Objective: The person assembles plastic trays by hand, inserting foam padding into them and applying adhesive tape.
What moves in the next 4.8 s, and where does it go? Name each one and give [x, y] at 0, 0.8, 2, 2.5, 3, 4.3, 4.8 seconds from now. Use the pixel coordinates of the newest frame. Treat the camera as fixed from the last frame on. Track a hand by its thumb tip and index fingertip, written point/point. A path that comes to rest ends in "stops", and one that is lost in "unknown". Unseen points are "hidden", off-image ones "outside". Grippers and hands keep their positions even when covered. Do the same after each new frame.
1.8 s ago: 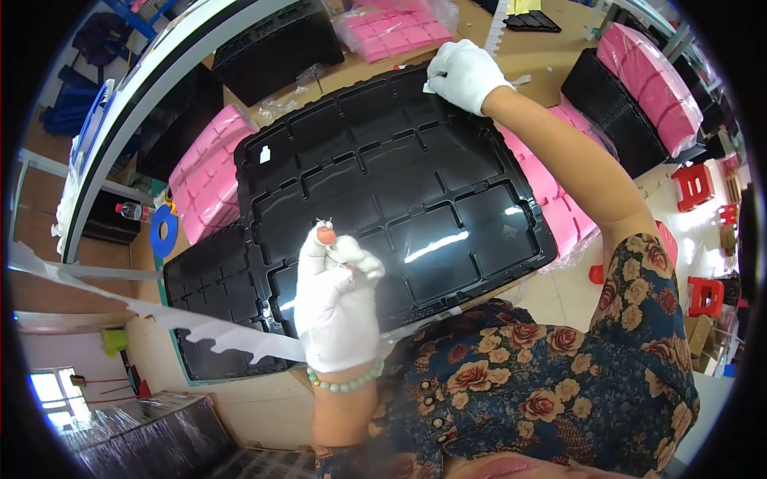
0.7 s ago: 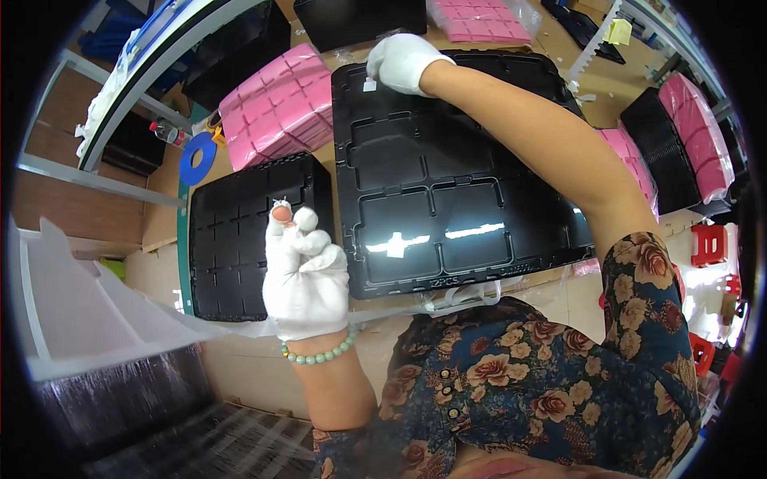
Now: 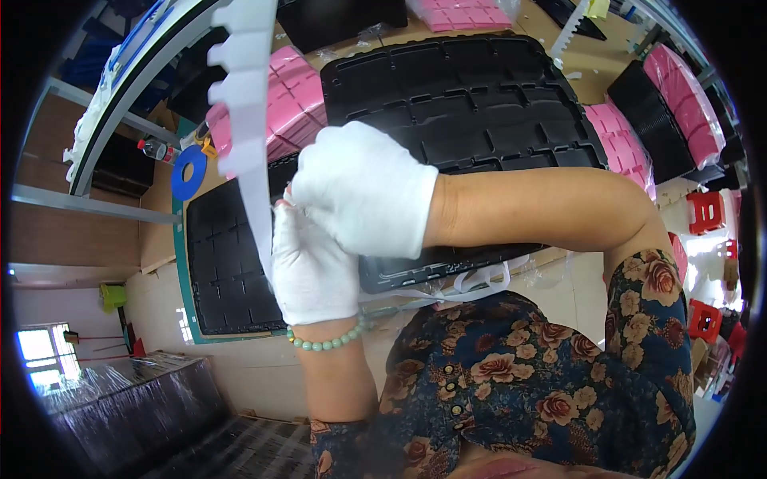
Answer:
pink slotted foam sheet: [617, 146] [617, 146] [617, 146] [617, 146] [617, 146] [586, 128] [581, 82]
long white strip of adhesive tabs: [249, 144] [249, 144] [249, 144] [353, 270] outside stops
small white adhesive tab: [399, 226] [417, 199] hidden hidden hidden hidden hidden
left hand: [283, 201]/[297, 179] [382, 268]/[400, 257] [386, 273]/[406, 253] [321, 334]/[328, 328] [296, 350]/[289, 357] [581, 90]/[551, 89] [502, 25]/outside
right hand: [318, 200]/[327, 193] [423, 184]/[425, 186] [416, 263]/[411, 252] [446, 291]/[430, 290] [635, 176]/[630, 167] [606, 141]/[603, 133] [564, 78]/[554, 75]

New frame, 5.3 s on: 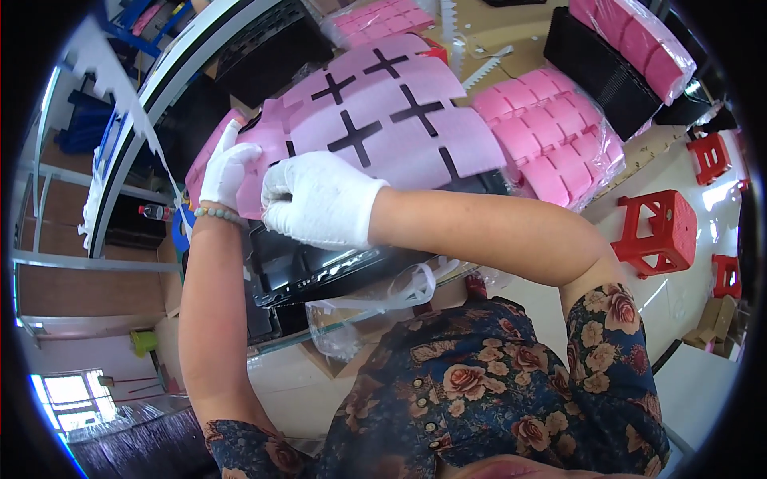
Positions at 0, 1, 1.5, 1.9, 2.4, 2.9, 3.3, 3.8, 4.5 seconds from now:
black plastic tray: [372, 180] [372, 180] [372, 180] [372, 180] [372, 180] [372, 180] [372, 180] [309, 196] [301, 120]
pink slotted foam sheet: [378, 120] [357, 140] [352, 142] [365, 150] [351, 168] [350, 165] [331, 153] [324, 166] [321, 102]
left hand: [254, 144]/[246, 115] [241, 142]/[229, 129] [227, 152]/[221, 143] [261, 122]/[239, 96] [306, 161]/[267, 121] [305, 143]/[263, 113] [327, 298]/[279, 216] [282, 299]/[258, 271] [259, 225]/[220, 223]
right hand: [274, 212]/[277, 203] [286, 238]/[294, 234] [296, 267]/[307, 257] [429, 9]/[419, 4] [352, 132]/[359, 68] [363, 94]/[374, 44] [458, 253]/[428, 153] [481, 125]/[476, 104] [534, 33]/[496, 25]

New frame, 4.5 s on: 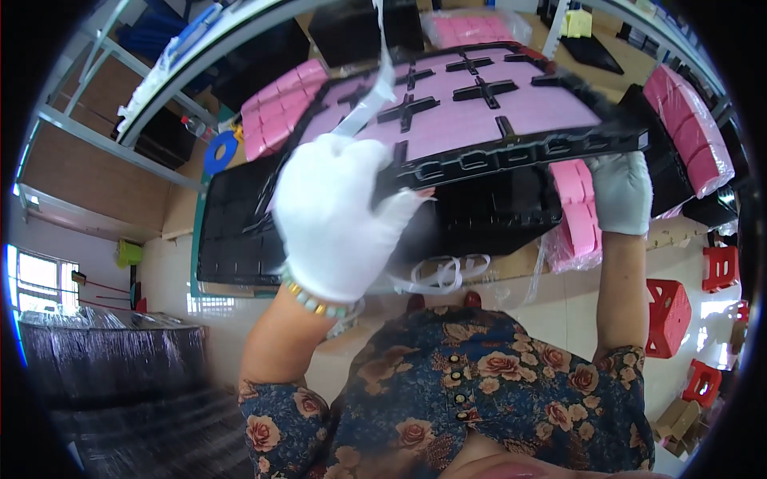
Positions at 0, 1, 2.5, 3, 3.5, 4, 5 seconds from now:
black plastic tray: [449, 114] [233, 284] [295, 207] stops
long white strip of adhesive tabs: [378, 90] [397, 157] [527, 110] [431, 153] [418, 158] [330, 121] [351, 131]
small white adhesive tab: hidden hidden hidden hidden [430, 189] [401, 101] [394, 97]
left hand: [407, 180]/[379, 160] [210, 346]/[224, 330] [553, 79]/[526, 40] [443, 84]/[464, 86] [414, 100]/[442, 94] [353, 128]/[361, 118] [365, 165]/[365, 151]
right hand: [623, 129]/[598, 110] [408, 155]/[358, 154] [460, 227]/[454, 206] [555, 245]/[566, 205] [442, 192]/[440, 189] [402, 94]/[401, 93] [375, 161]/[369, 144]

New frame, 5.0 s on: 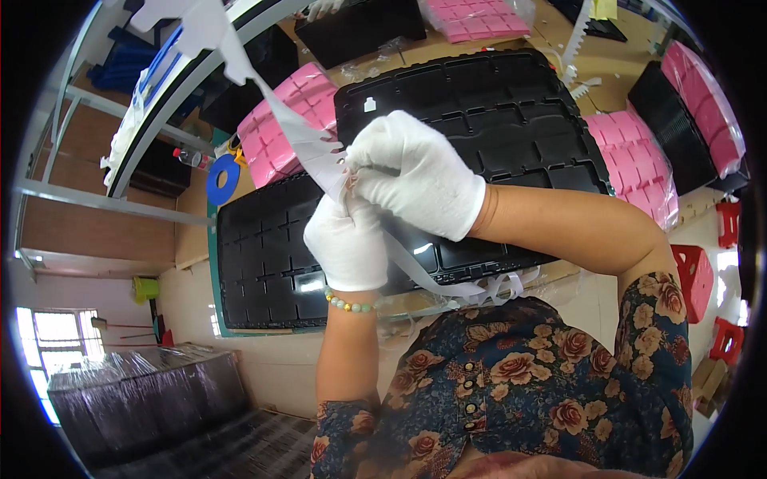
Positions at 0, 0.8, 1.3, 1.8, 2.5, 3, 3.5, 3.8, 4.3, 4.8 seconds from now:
long white strip of adhesive tabs: [324, 162] [362, 171] [358, 168] [322, 197] [348, 186] [344, 204] [392, 176] [401, 107] [451, 83] [451, 83]
small white adhesive tab: hidden [389, 174] [441, 157] [511, 83] [550, 61] stops
small white adhesive tab: hidden hidden hidden hidden [365, 199] [435, 208] [441, 198] stops
small white adhesive tab: hidden hidden hidden hidden hidden hidden hidden [437, 154] [582, 166] [581, 161]
left hand: [353, 185]/[351, 167] [369, 201]/[350, 125] [323, 123]/[329, 121] [272, 163]/[293, 156] [322, 148]/[329, 135] [323, 169]/[327, 157] [382, 134]/[387, 116] [395, 111]/[417, 97] [417, 255]/[382, 175] [579, 238]/[579, 203]
right hand: [360, 186]/[349, 170] [393, 199]/[389, 192] [463, 161]/[466, 145] [514, 78]/[518, 71] [370, 193]/[368, 178] [434, 199]/[436, 194] [422, 157]/[414, 145] [453, 156]/[462, 141] [592, 157]/[594, 158] [596, 170]/[588, 165]

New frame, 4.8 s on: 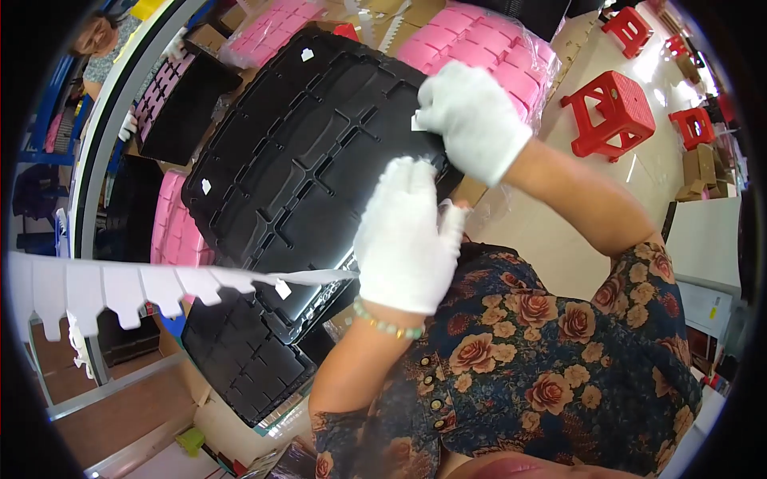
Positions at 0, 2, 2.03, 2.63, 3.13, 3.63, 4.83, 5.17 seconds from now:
small white adhesive tab: [206, 187] [206, 187] [206, 187] [206, 187] [206, 187] [231, 164] hidden hidden
small white adhesive tab: [307, 55] [307, 55] [298, 58] [293, 65] hidden hidden hidden hidden
small white adhesive tab: [283, 289] [283, 289] [283, 289] [283, 289] [283, 289] [283, 289] [312, 233] [315, 225]
left hand: [455, 208]/[431, 175] [346, 191]/[326, 178] [345, 196]/[324, 181] [352, 211]/[325, 185] [257, 257]/[267, 230] [232, 350]/[230, 342] [269, 296]/[264, 286] [339, 313]/[339, 291]
right hand: [438, 119]/[427, 120] [314, 42]/[303, 48] [314, 51]/[307, 56] [315, 56]/[311, 56] [274, 222]/[282, 216] [240, 158]/[237, 165] [344, 217]/[344, 223] [332, 206]/[334, 204]

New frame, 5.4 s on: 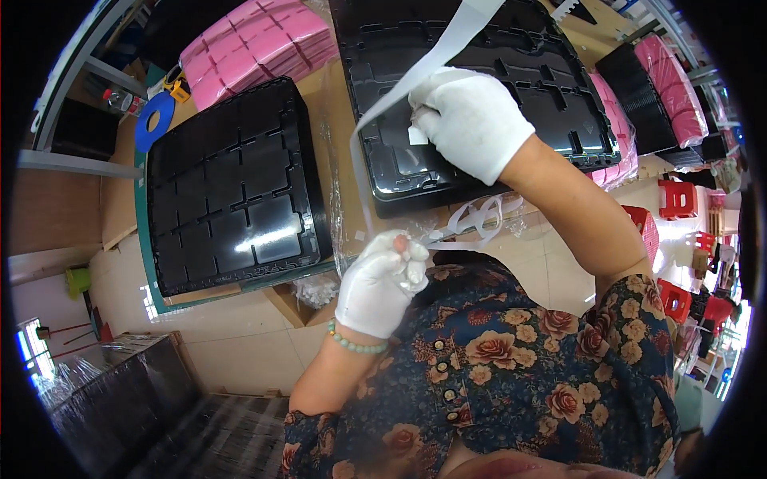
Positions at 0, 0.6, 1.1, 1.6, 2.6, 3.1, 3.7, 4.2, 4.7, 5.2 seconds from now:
pink slotted foam sheet: [614, 132] [614, 132] [614, 132] [614, 132] [574, 111] [573, 108] [570, 59] outside [462, 25] [491, 35]
left hand: [394, 257]/[400, 242] [398, 245]/[398, 233] [376, 252]/[392, 236] [294, 290]/[302, 286] outside [534, 88]/[532, 68] outside outside outside outside
right hand: [420, 112]/[426, 112] [435, 113]/[433, 110] [404, 263]/[395, 259] [433, 245]/[427, 235] [557, 174]/[560, 165] [581, 147]/[572, 144] [625, 94]/[611, 84] [462, 11]/[441, 14] [365, 70]/[359, 80] [355, 97]/[352, 101]

